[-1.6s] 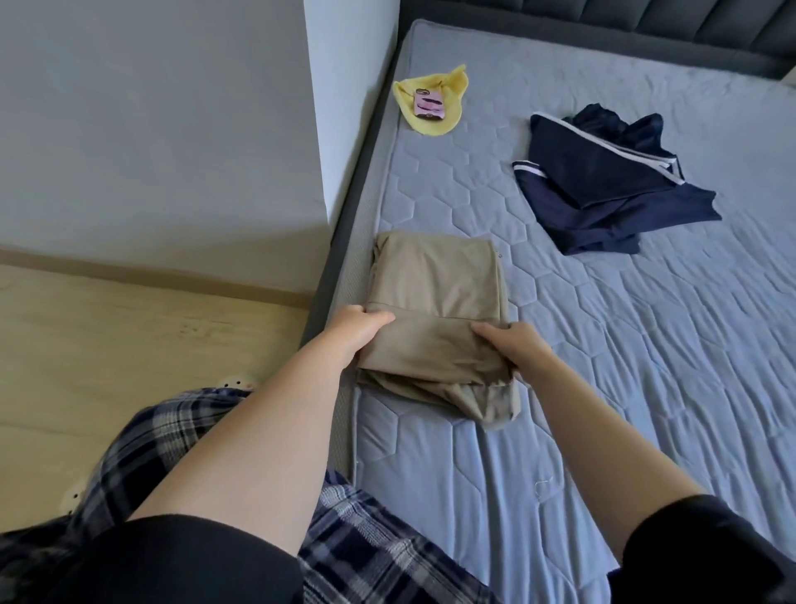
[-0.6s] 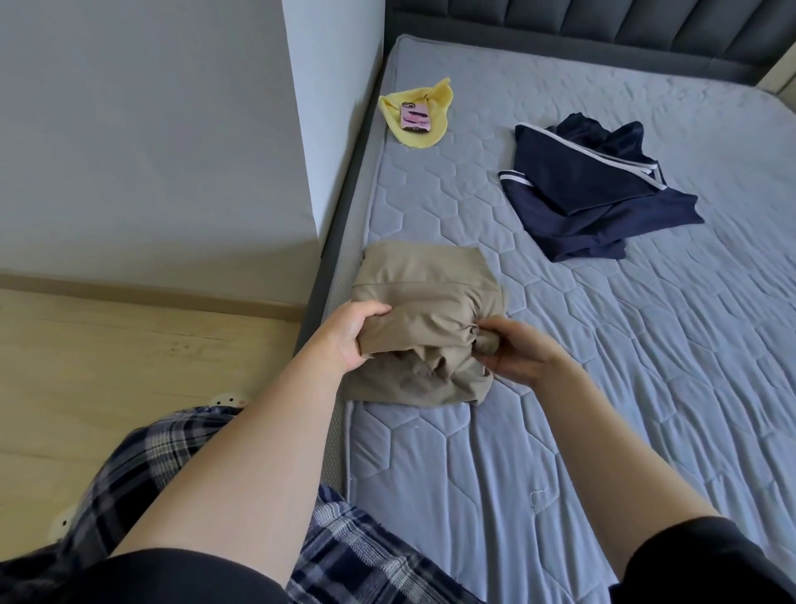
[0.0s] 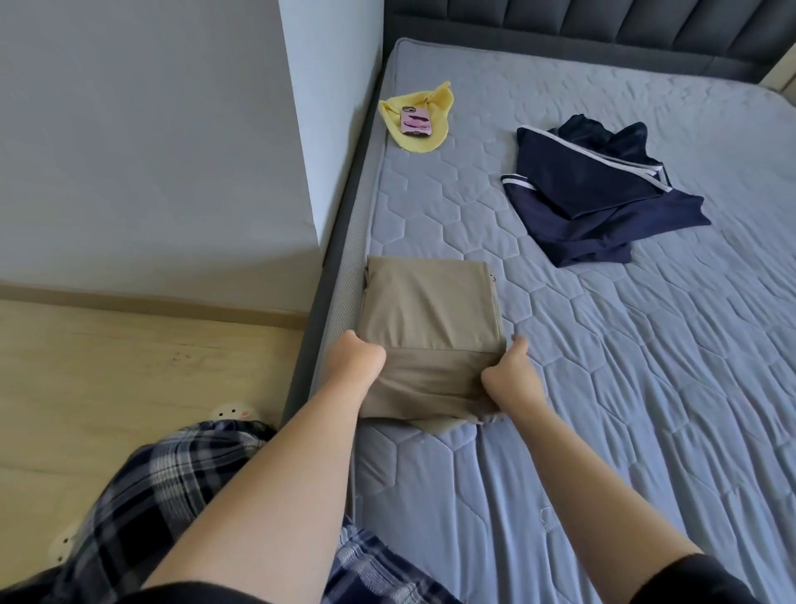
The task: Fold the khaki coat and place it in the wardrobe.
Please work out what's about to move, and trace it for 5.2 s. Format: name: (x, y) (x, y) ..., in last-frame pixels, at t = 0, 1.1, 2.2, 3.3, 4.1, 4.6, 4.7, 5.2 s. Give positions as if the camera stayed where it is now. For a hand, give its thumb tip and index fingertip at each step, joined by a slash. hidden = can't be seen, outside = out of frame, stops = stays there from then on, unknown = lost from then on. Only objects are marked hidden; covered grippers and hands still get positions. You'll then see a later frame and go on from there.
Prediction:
khaki coat: (432, 341) (430, 351) (445, 337) (439, 351) (437, 348) (435, 348) (435, 348) (438, 379)
left hand: (365, 353)/(359, 340) (390, 304)/(394, 269) (359, 374)/(410, 322) (400, 433)/(413, 353) (384, 383)/(397, 381) (383, 429)/(416, 360) (382, 404)/(418, 354) (384, 384)/(407, 384)
right hand: (499, 377)/(507, 349) (475, 316)/(453, 286) (499, 353)/(488, 340) (428, 447)/(438, 377) (455, 393)/(453, 392) (468, 431)/(445, 383) (473, 420)/(446, 378) (482, 393)/(483, 384)

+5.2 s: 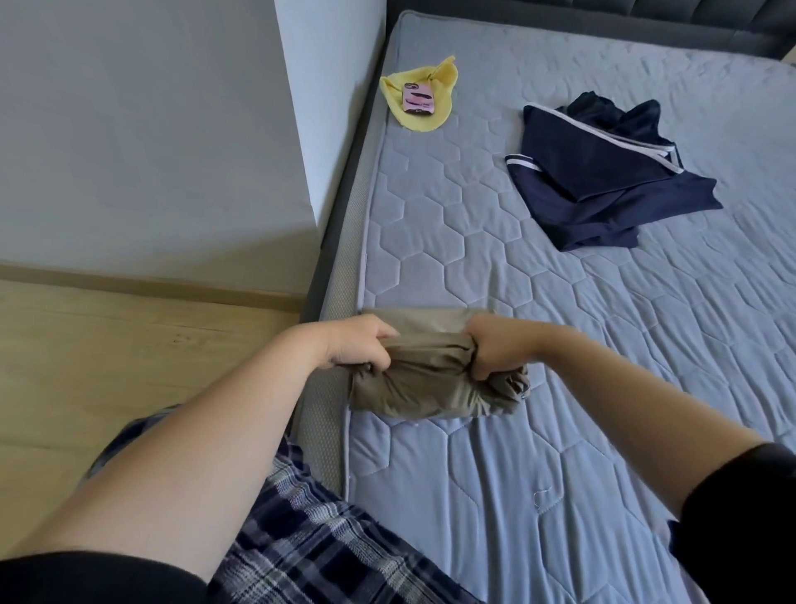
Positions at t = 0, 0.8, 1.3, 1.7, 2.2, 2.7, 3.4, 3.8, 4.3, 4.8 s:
khaki coat: (433, 364) (439, 335) (435, 343) (427, 348) (434, 344) (436, 347) (424, 321) (211, 270) outside hidden
left hand: (378, 368)/(402, 368) (388, 293)/(383, 302) (369, 293)/(369, 327) (369, 293)/(362, 299) (425, 324)/(421, 296) (417, 317)/(412, 294) (375, 283)/(358, 261) (72, 226)/(153, 287) outside unknown
right hand: (477, 378)/(478, 369) (464, 298)/(455, 278) (464, 295)/(464, 310) (449, 309)/(465, 323) (466, 264)/(469, 281) (449, 314)/(476, 323) (453, 282)/(449, 281) (241, 179)/(232, 196) outside unknown

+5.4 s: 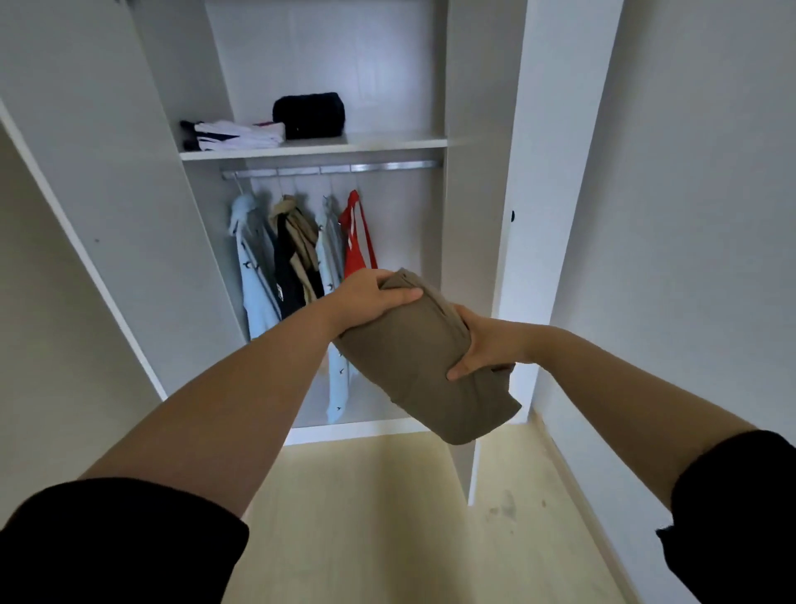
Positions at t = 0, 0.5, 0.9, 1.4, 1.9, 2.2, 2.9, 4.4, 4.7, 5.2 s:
khaki coat: (423, 356) (344, 223) (298, 162) (301, 85) (310, 129) (324, 133) (325, 124) hidden hidden hidden
left hand: (423, 286)/(419, 288) (322, 185)/(322, 189) (268, 141)/(265, 136) (272, 85)/(274, 76) (298, 116)/(294, 118) (314, 127)/(316, 120) (319, 118)/(317, 111) outside unknown
right hand: (444, 381)/(433, 312) (374, 224)/(369, 218) (321, 156)/(321, 153) (333, 89)/(331, 77) (335, 134)/(330, 130) (329, 104)/(327, 105) (333, 116)/(337, 111) outside unknown

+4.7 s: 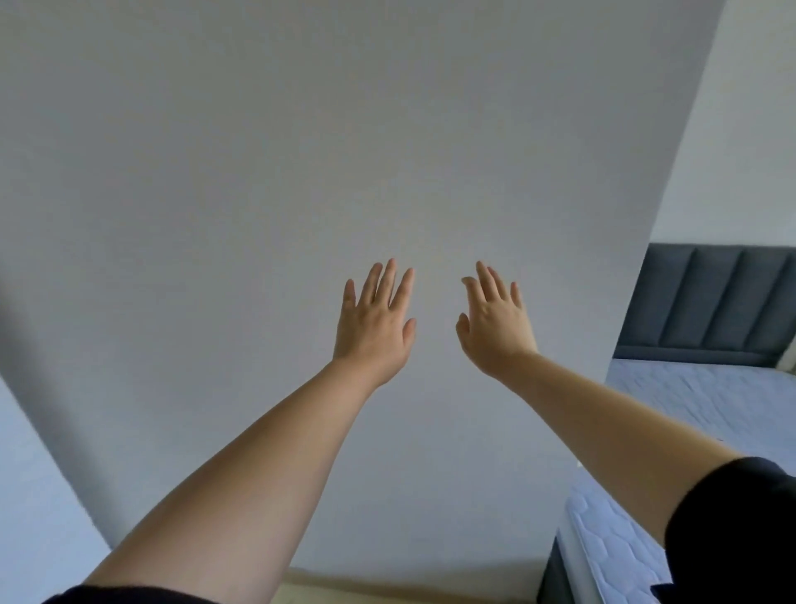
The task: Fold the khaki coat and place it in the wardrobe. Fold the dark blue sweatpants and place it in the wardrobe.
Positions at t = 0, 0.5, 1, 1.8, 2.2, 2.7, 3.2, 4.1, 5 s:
dark blue sweatpants with white stripes: hidden (738, 531) (738, 531) (738, 531) (738, 531) (738, 531) (726, 542) (665, 599) outside
left hand: (412, 313)/(404, 264) (488, 325)/(480, 286) (477, 410)/(468, 379) (523, 508)/(513, 481) (604, 531)/(603, 505) (663, 601)/(635, 558) (639, 577)/(618, 554) (619, 601)/(622, 594) (580, 567)/(583, 570)
right hand: (464, 309)/(468, 274) (531, 336)/(530, 297) (509, 413)/(504, 379) (552, 509)/(543, 481) (630, 530)/(622, 500) (690, 575)/(696, 555) (692, 560)/(684, 553) outside (652, 600)/(622, 585)

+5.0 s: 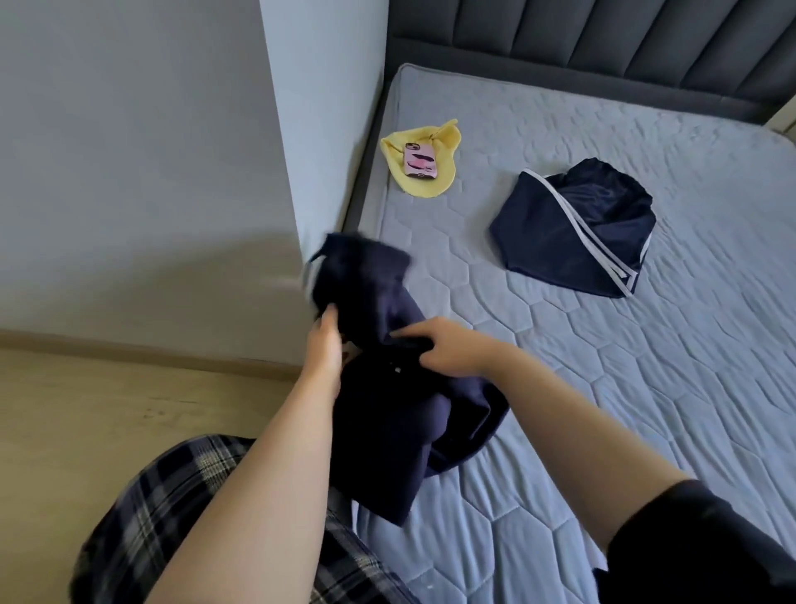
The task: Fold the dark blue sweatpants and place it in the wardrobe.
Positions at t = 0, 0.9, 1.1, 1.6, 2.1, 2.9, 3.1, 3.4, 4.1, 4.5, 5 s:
dark blue sweatpants with white stripes: (392, 392) (402, 396) (361, 345) hidden hidden hidden hidden hidden hidden hidden hidden
left hand: (330, 310)/(348, 318) (353, 272)/(364, 275) (229, 129)/(295, 145) unknown
right hand: (427, 355)/(387, 335) (384, 302)/(365, 257) (296, 176)/(289, 157) unknown

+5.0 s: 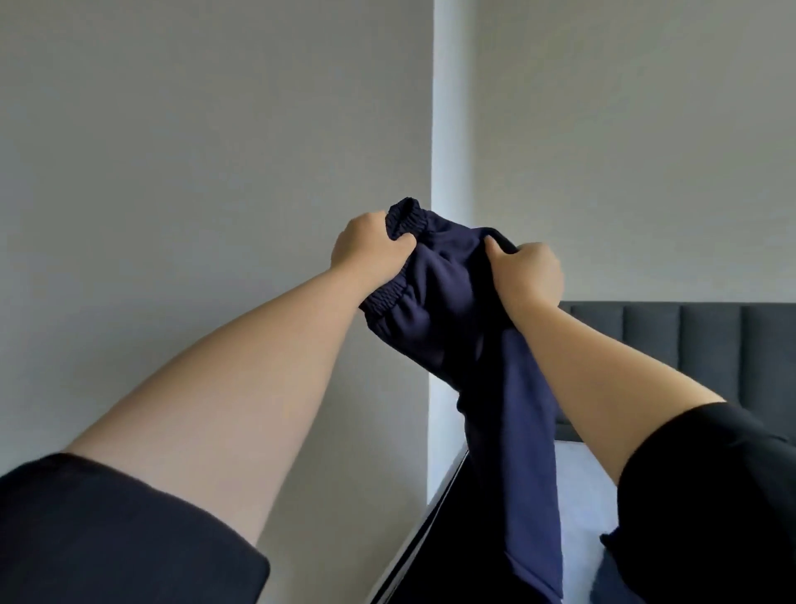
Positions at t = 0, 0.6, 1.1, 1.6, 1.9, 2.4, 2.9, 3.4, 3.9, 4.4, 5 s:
dark blue sweatpants with white stripes: (491, 405) (631, 398) outside outside outside outside outside outside outside outside outside
left hand: (403, 233)/(392, 246) (514, 323)/(507, 336) (390, 594)/(374, 596) outside outside outside outside outside outside outside outside
right hand: (491, 236)/(504, 273) (584, 295)/(622, 310) outside outside outside outside outside outside outside outside outside

